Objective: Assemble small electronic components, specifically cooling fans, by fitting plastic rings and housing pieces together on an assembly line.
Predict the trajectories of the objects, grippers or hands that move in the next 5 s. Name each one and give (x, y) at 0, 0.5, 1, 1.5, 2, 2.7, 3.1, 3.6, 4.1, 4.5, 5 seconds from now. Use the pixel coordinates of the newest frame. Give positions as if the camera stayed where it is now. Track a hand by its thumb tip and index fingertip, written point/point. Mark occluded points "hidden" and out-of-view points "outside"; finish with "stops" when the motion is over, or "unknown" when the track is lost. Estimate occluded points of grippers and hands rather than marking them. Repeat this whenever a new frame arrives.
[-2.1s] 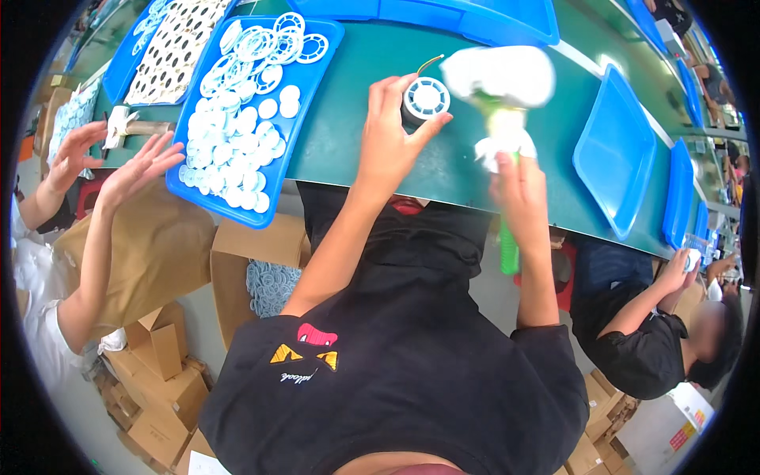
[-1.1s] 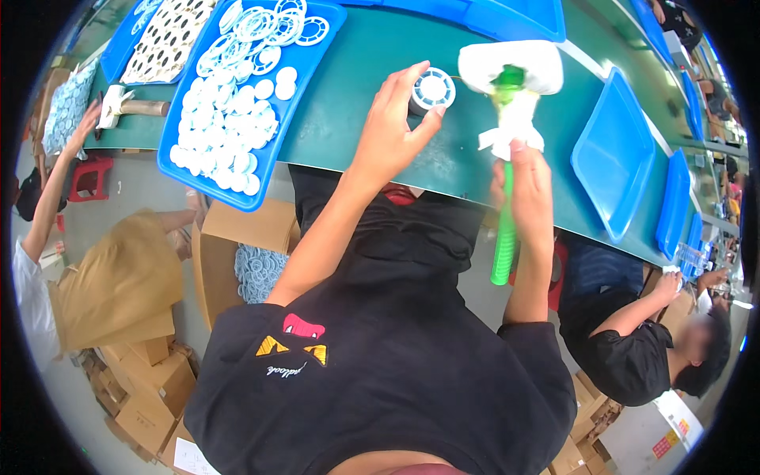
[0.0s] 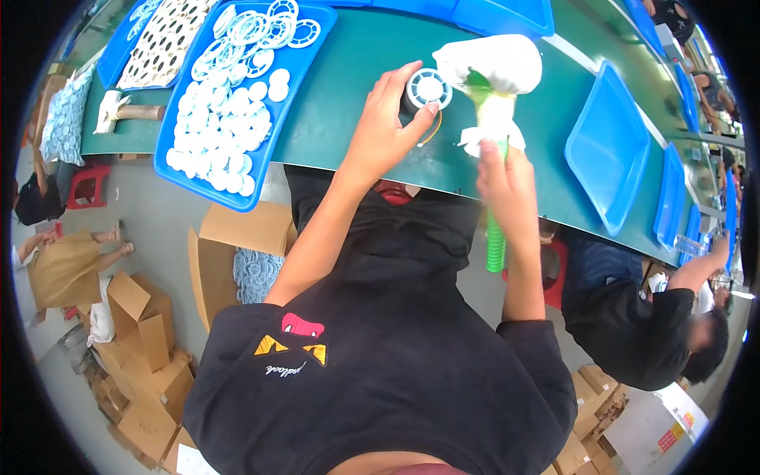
green-handled mallet with white wrapped head: (494, 133) (532, 130) (492, 113) (518, 124) stops
pale blue cylindrical fan with wire: (426, 93) (432, 90) (431, 89) (433, 90) (434, 96) (594, 154) stops
pale blue cylindrical fan with wire: hidden hidden hidden hidden outside outside outside outside (383, 37) (376, 57) (373, 76)
left hand: (441, 109)/(418, 62) (441, 114)/(418, 64) (437, 108)/(407, 57) (439, 110)/(419, 68) (393, 78)/(413, 76) (414, 98)/(412, 84) (414, 103)/(412, 87) (415, 100)/(411, 84) (410, 93)/(368, 46) (398, 85)/(363, 37) (347, 81)/(342, 80)
right hand: (489, 139)/(482, 154) (516, 136)/(499, 151) (487, 115)/(485, 132) (508, 135)/(516, 133) (414, 121)/(442, 76) (592, 133)/(623, 139) outside outside (400, 12)/(386, 54) (377, 23)/(381, 68) (365, 41)/(393, 87)

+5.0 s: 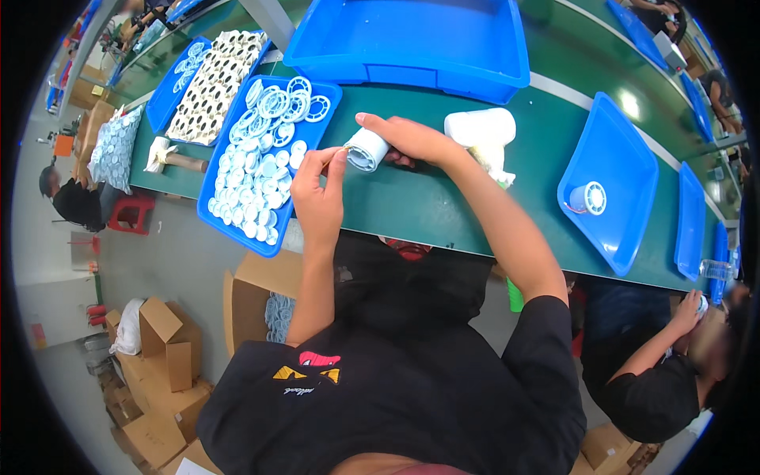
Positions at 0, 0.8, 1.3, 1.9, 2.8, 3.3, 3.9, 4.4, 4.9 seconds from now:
small pale blue round cap: hidden hidden hidden hidden hidden (365, 146) (373, 149) (379, 142) (384, 135)
left hand: (345, 154)/(343, 153) (359, 146)/(356, 141) (380, 169)/(345, 133) (380, 165)/(353, 137) (386, 169)/(360, 134) (383, 167)/(363, 139) (393, 169)/(364, 141) (395, 168)/(367, 133) (395, 165)/(367, 133)
right hand: (361, 117)/(390, 155) (366, 117)/(375, 161) (363, 119)/(377, 162) (367, 124)/(385, 117) (287, 143)/(288, 123) (369, 159)/(370, 145) (370, 116)/(366, 107) (289, 118)/(282, 106) (287, 112)/(293, 85)

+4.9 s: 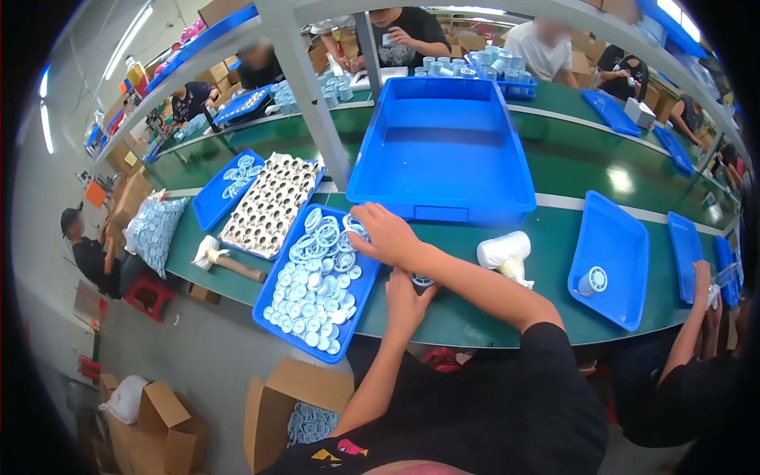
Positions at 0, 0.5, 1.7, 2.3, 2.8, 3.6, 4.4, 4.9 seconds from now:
green-handled mallet with white wrapped head: (518, 275) (518, 275) (518, 275) (518, 275) (518, 275) (522, 299) (506, 278) (482, 286)
pale blue cylindrical fan with wire: (422, 280) (430, 258) (431, 260) (431, 260) (436, 260) stops
pale blue plastic ring: (355, 226) (436, 242) (431, 258) (432, 259) (437, 258) stops
left hand: (437, 285)/(414, 260) (441, 270)/(422, 251) (440, 273)/(421, 255) (442, 273)/(422, 251) (444, 274)/(426, 247) (455, 276)/(435, 249) (454, 277)/(429, 243) (451, 271)/(427, 244)
right hand: (351, 239)/(355, 216) (430, 255)/(440, 229) (422, 269)/(439, 243) (424, 271)/(441, 247) (430, 270)/(443, 246) (521, 290)/(520, 301) (513, 267)/(498, 291) (498, 270)/(488, 294)

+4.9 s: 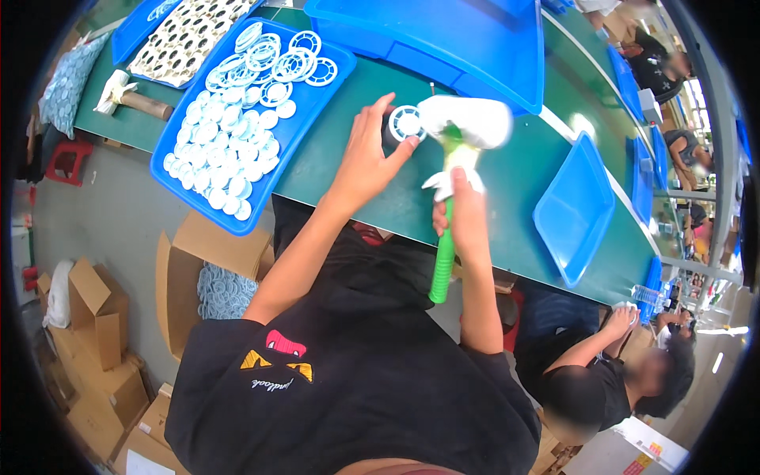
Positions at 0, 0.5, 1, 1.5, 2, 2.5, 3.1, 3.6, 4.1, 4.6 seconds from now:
green-handled mallet with white wrapped head: (455, 180) (483, 168) (470, 162) (480, 156) (476, 180) (474, 185) (467, 186) (480, 182) (491, 189) (491, 189)
pale blue cylindrical fan with wire: (406, 126) (407, 127) (409, 131) (404, 132) (575, 202) (556, 224) stops
pale blue cylindrical fan with wire: hidden hidden hidden outside outside outside outside outside (442, 130) (381, 153)
small pale blue round cap: (408, 123) (408, 123) (410, 129) (406, 128) (571, 196) (563, 224) stops
pale blue plastic ring: (408, 123) (408, 124) (410, 129) (405, 130) (571, 196) (563, 224) stops
left hand: (416, 144)/(395, 99) (417, 146)/(390, 97) (416, 149)/(388, 98) (407, 154)/(395, 111) (557, 213)/(577, 180) (530, 67)/(541, 43) outside outside (403, 117)/(407, 96) (387, 159)/(384, 129)
right hand: (477, 167)/(452, 187) (478, 158)/(452, 183) (471, 146)/(448, 173) (463, 159)/(471, 170) (469, 180)/(481, 172) (466, 187)/(481, 180) (456, 189)/(475, 185) (473, 180)/(490, 175) (410, 129)/(435, 108) (379, 170)/(406, 138)

